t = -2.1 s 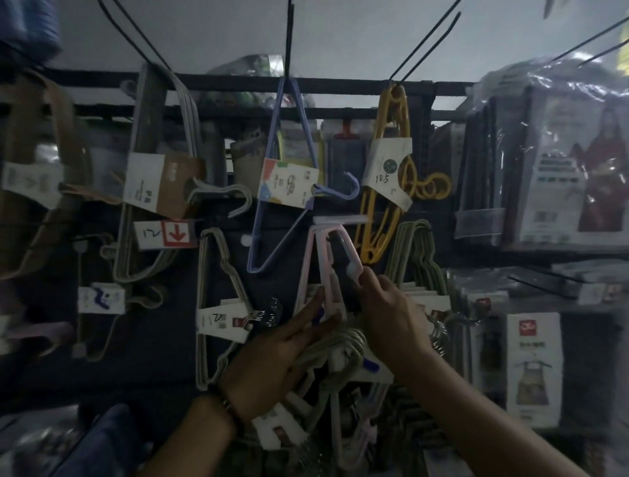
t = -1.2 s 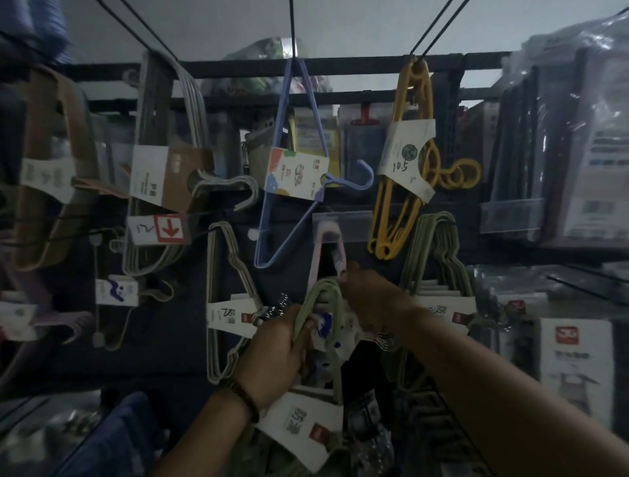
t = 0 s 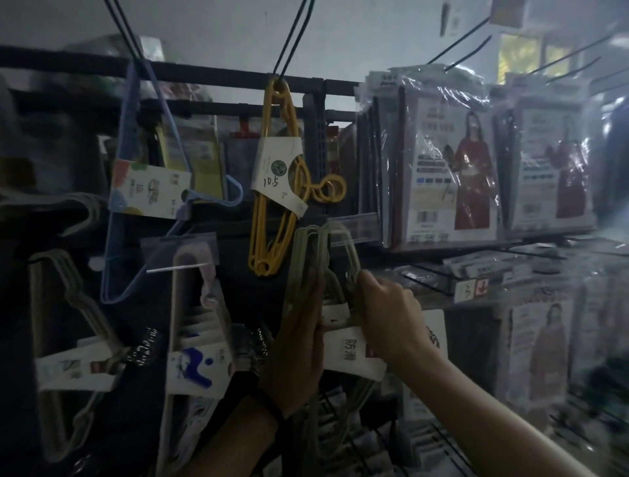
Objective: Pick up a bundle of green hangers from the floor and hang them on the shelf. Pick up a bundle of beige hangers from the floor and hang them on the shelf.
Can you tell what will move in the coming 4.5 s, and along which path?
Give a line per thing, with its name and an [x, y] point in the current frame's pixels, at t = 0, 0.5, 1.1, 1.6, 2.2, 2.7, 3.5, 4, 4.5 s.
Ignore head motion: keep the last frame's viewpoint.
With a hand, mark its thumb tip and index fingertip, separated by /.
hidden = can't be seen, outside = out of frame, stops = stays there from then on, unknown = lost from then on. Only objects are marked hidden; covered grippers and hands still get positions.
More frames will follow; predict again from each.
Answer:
green hanger bundle: [344, 344] [342, 338] [319, 324] [326, 324] stops
left hand: [326, 322]/[319, 279] [328, 318]/[324, 276] [320, 328]/[311, 289] outside unknown
right hand: [359, 293]/[359, 289] [358, 284]/[353, 286] [341, 283]/[339, 282] outside unknown

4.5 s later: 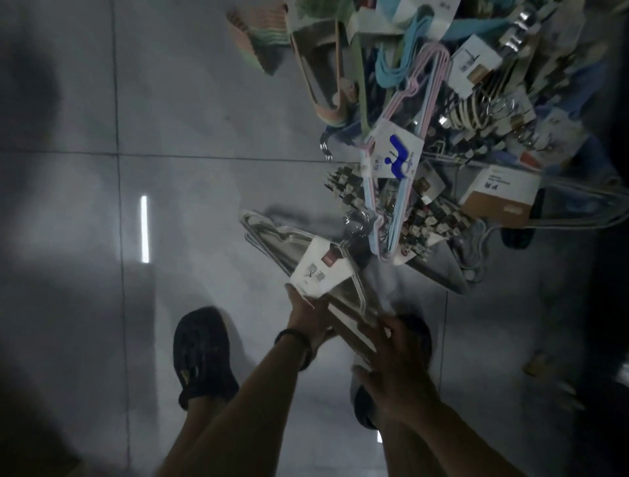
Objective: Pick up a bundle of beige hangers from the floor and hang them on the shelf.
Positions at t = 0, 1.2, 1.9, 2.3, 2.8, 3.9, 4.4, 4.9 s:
beige hanger bundle: [319, 270] [277, 285] hidden hidden hidden hidden hidden hidden
beige hanger bundle: [307, 283] [269, 298] [545, 261] hidden hidden hidden hidden hidden
left hand: [326, 289]/[321, 280] [270, 292]/[269, 288] unknown
right hand: [356, 362]/[365, 322] [296, 285]/[300, 296] unknown

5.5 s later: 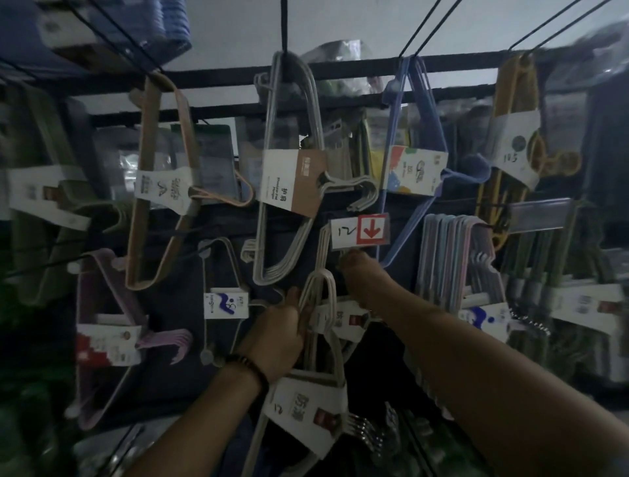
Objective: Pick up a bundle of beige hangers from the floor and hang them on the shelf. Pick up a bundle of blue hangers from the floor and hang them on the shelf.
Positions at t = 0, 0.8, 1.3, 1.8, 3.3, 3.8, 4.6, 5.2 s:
beige hanger bundle: [307, 403] [362, 379] [364, 359] [364, 344] hidden hidden hidden hidden
left hand: [305, 306]/[299, 287] [345, 317]/[328, 271] [344, 339]/[325, 291] [343, 319]/[328, 275] unknown
right hand: [342, 272]/[344, 269] [364, 315]/[370, 304] [363, 303]/[377, 295] [358, 279]/[364, 273] unknown

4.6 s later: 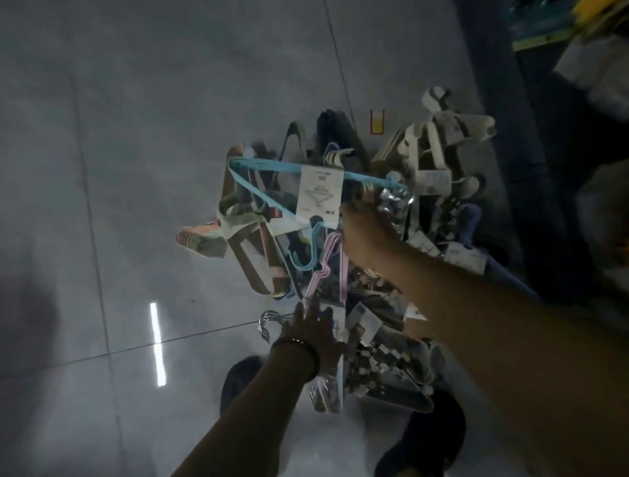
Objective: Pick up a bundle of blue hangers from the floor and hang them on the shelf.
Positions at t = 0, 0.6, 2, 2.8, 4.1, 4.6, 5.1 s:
turquoise blue hanger bundle: [319, 194] [295, 165] [320, 315] [439, 418] hidden hidden hidden
pink and pale blue hanger bundle: [329, 317] [326, 310] [317, 355] [376, 442] hidden hidden hidden
left hand: [345, 340]/[330, 305] [345, 341]/[337, 312] [321, 344]/[315, 328] unknown
right hand: [348, 238]/[344, 219] [319, 158]/[323, 159] [337, 337]/[339, 341] unknown

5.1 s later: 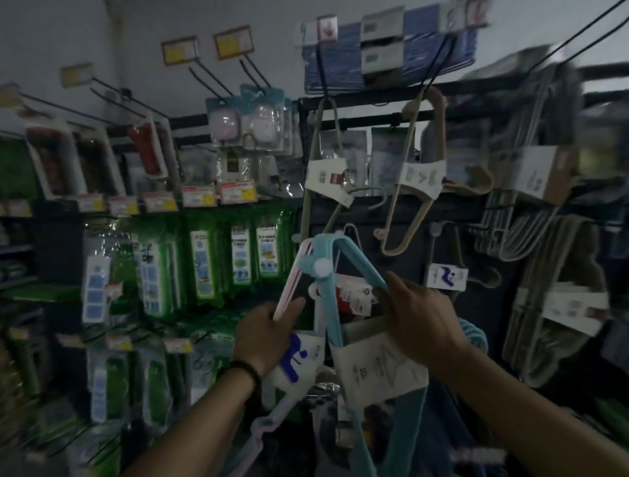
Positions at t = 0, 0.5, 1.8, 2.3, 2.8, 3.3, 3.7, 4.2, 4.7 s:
turquoise blue hanger bundle: [378, 364] [372, 325] [345, 303] stops
pink and pale blue hanger bundle: [297, 359] [266, 352] outside outside outside outside outside outside outside
left hand: [297, 296]/[285, 330] [264, 291]/[273, 286] outside/[609, 347] outside outside outside outside outside outside
right hand: [374, 289]/[381, 291] [387, 270]/[387, 263] outside outside outside outside outside outside outside

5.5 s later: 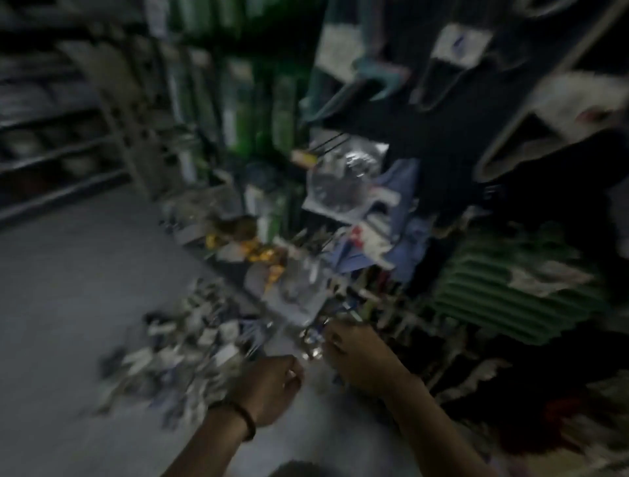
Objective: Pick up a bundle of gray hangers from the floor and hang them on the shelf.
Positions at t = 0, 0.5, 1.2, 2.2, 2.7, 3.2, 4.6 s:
gray hanger bundle: [227, 356] [227, 356] [227, 356] [221, 360] [214, 348] [184, 358] [123, 355]
left hand: [302, 378]/[295, 387] [132, 448]/[138, 450] [173, 358]/[175, 363] [213, 399]/[211, 389] [210, 381]/[215, 383] [158, 366]/[167, 363] [131, 369]/[130, 367]
right hand: [324, 344]/[327, 346] [190, 399]/[199, 403] [204, 330]/[211, 333] [234, 347]/[237, 344] [226, 342]/[232, 339] [198, 355]/[206, 355] [130, 370]/[136, 374]

